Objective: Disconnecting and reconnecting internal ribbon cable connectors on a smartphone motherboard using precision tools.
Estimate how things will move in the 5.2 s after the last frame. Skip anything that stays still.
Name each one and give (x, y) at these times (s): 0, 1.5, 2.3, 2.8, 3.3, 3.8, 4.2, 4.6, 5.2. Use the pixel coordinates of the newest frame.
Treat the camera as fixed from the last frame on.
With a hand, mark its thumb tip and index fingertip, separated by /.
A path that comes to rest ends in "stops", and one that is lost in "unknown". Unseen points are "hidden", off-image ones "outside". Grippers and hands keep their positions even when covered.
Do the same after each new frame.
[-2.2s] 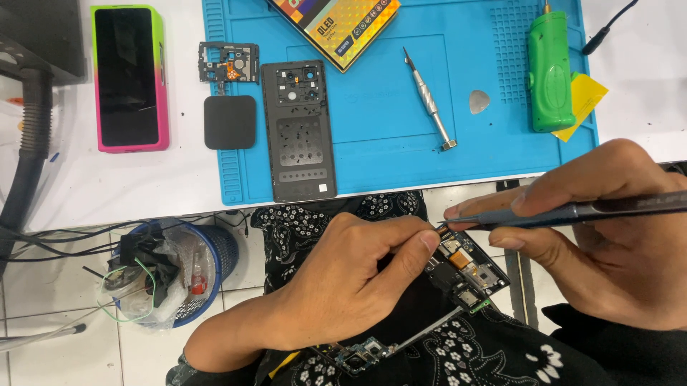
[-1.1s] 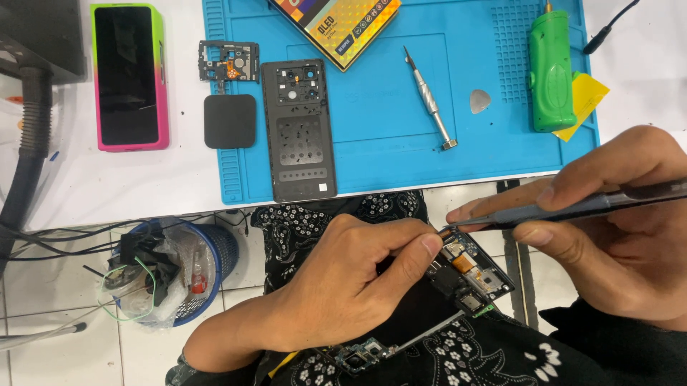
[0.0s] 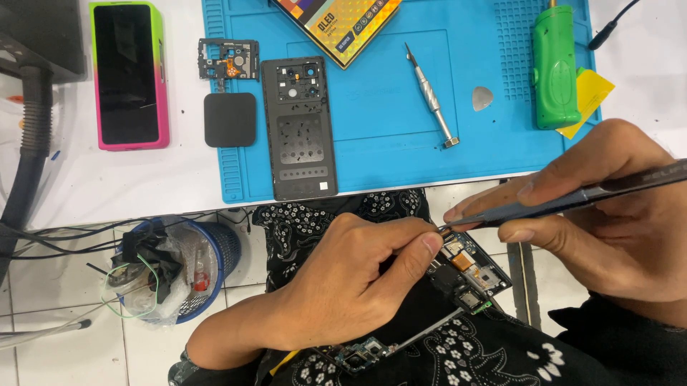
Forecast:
blue-grey metal tweezers: (574, 199) (571, 193) (571, 178) (570, 189) (583, 217) (579, 240) (574, 225) (573, 214) (571, 200)
right hand: (512, 229)/(542, 196) (511, 228)/(545, 188) (520, 210)/(537, 174) (529, 206)/(556, 176) (526, 235)/(550, 199) (525, 246)/(506, 207) (523, 251)/(514, 205) (516, 246)/(522, 206) (515, 234)/(532, 193)

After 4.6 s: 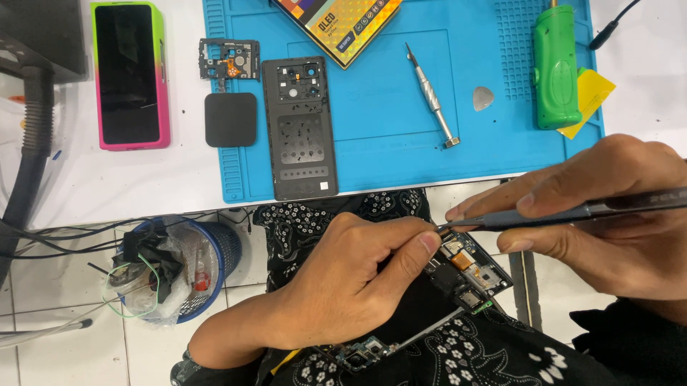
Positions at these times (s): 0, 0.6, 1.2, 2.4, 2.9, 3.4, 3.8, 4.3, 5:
blue-grey metal tweezers: (574, 212) (572, 199) (573, 194) (571, 183) (571, 181) (573, 187) (590, 195) (591, 225) (576, 283)
right hand: (517, 244)/(523, 204) (516, 232)/(533, 191) (519, 226)/(533, 183) (520, 211)/(537, 176) (521, 213)/(535, 174) (522, 211)/(533, 178) (543, 213)/(561, 178) (535, 239)/(544, 211) (509, 251)/(474, 217)

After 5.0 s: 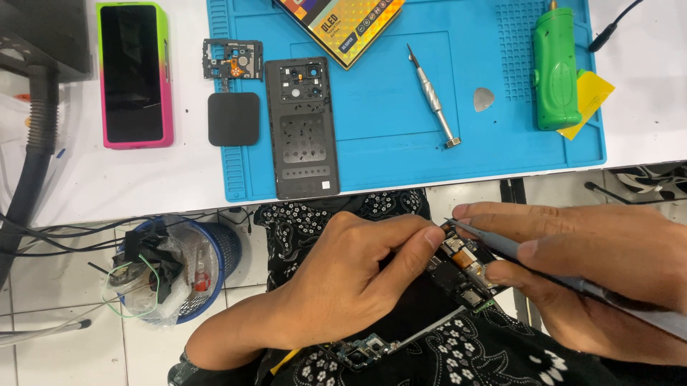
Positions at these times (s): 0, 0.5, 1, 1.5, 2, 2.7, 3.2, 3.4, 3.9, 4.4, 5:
blue-grey metal tweezers: (574, 282) (597, 216) (570, 183) (560, 222) (566, 225) (562, 218) (564, 209) (565, 193) (565, 215) (562, 203) (562, 196)
opened smartphone with exposed motherboard: (410, 298) (407, 298) (397, 295) stops
left hand: (435, 233)/(411, 270) (431, 228)/(401, 267) (421, 226)/(397, 271) (421, 222)/(382, 263) (421, 221)/(383, 264) (422, 224)/(382, 267) (424, 226)/(380, 267) (425, 228)/(382, 270) (424, 229)/(385, 271) (424, 229)/(386, 271) (425, 232)/(389, 276)
right hand: (508, 251)/(474, 217) (560, 235)/(558, 216) (548, 191)/(550, 169) (514, 239)/(519, 203) (513, 239)/(523, 200) (510, 233)/(523, 198) (515, 224)/(516, 193) (517, 214)/(519, 198) (525, 228)/(525, 200) (513, 221)/(519, 205) (512, 217)/(517, 199)

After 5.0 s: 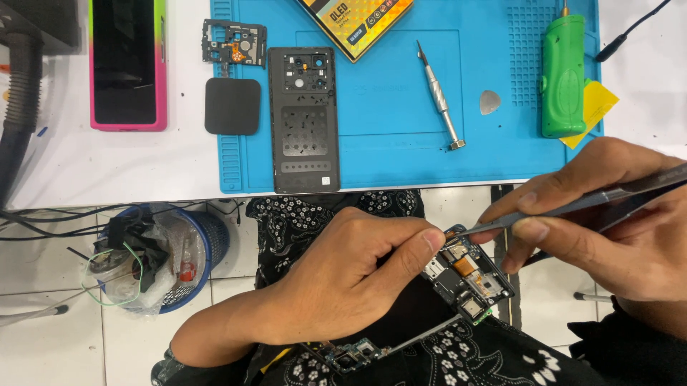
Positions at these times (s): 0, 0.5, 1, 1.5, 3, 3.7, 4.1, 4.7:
right hand: (526, 223)/(532, 204) (522, 222)/(522, 202) (525, 219)/(528, 197) (528, 219)/(533, 198) (535, 233)/(526, 205) (538, 235)/(527, 212) (533, 234)/(524, 211) (530, 233)/(522, 212)

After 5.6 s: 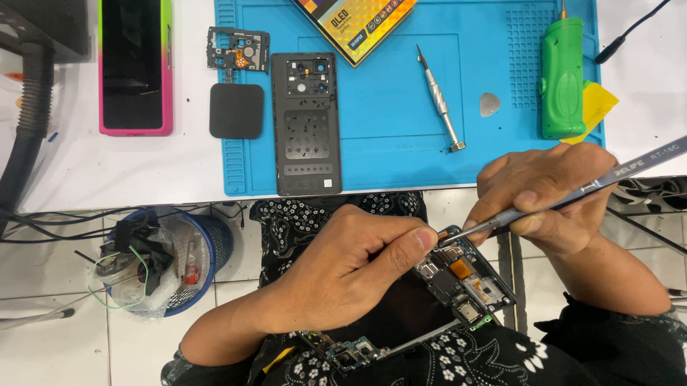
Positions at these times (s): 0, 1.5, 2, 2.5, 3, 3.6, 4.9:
blue-grey metal tweezers: (565, 198) (543, 181) (564, 171) (536, 70) (487, 116) stops
opened smartphone with exposed motherboard: (405, 302) (401, 301) (399, 299) (386, 278) (392, 282) (387, 292) (394, 226)
left hand: (431, 235)/(396, 276) (426, 230)/(380, 269) (425, 227)/(376, 265) (405, 209)/(369, 249) (412, 231)/(388, 264) (417, 224)/(379, 265) (364, 153)/(354, 199)
right hand: (519, 225)/(514, 202) (509, 208)/(509, 187) (534, 192)/(539, 173) (515, 99)/(527, 94) (481, 217)/(493, 184) (440, 222)/(440, 222) (432, 242)/(434, 169)

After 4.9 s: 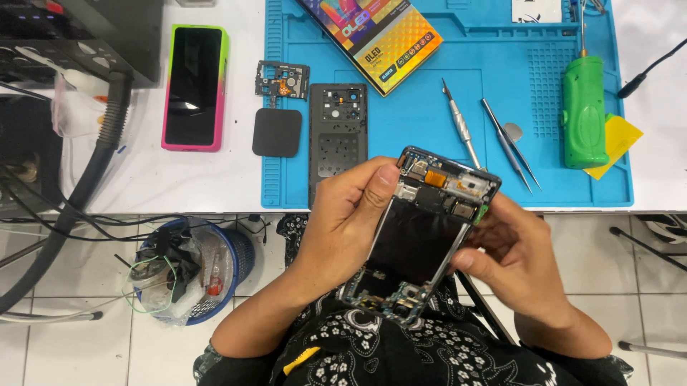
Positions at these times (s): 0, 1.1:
opened smartphone with exposed motherboard: (416, 238) (457, 226)
left hand: (393, 170)/(382, 211) (441, 215)/(442, 206)
right hand: (452, 256)/(455, 189) (450, 254)/(462, 216)

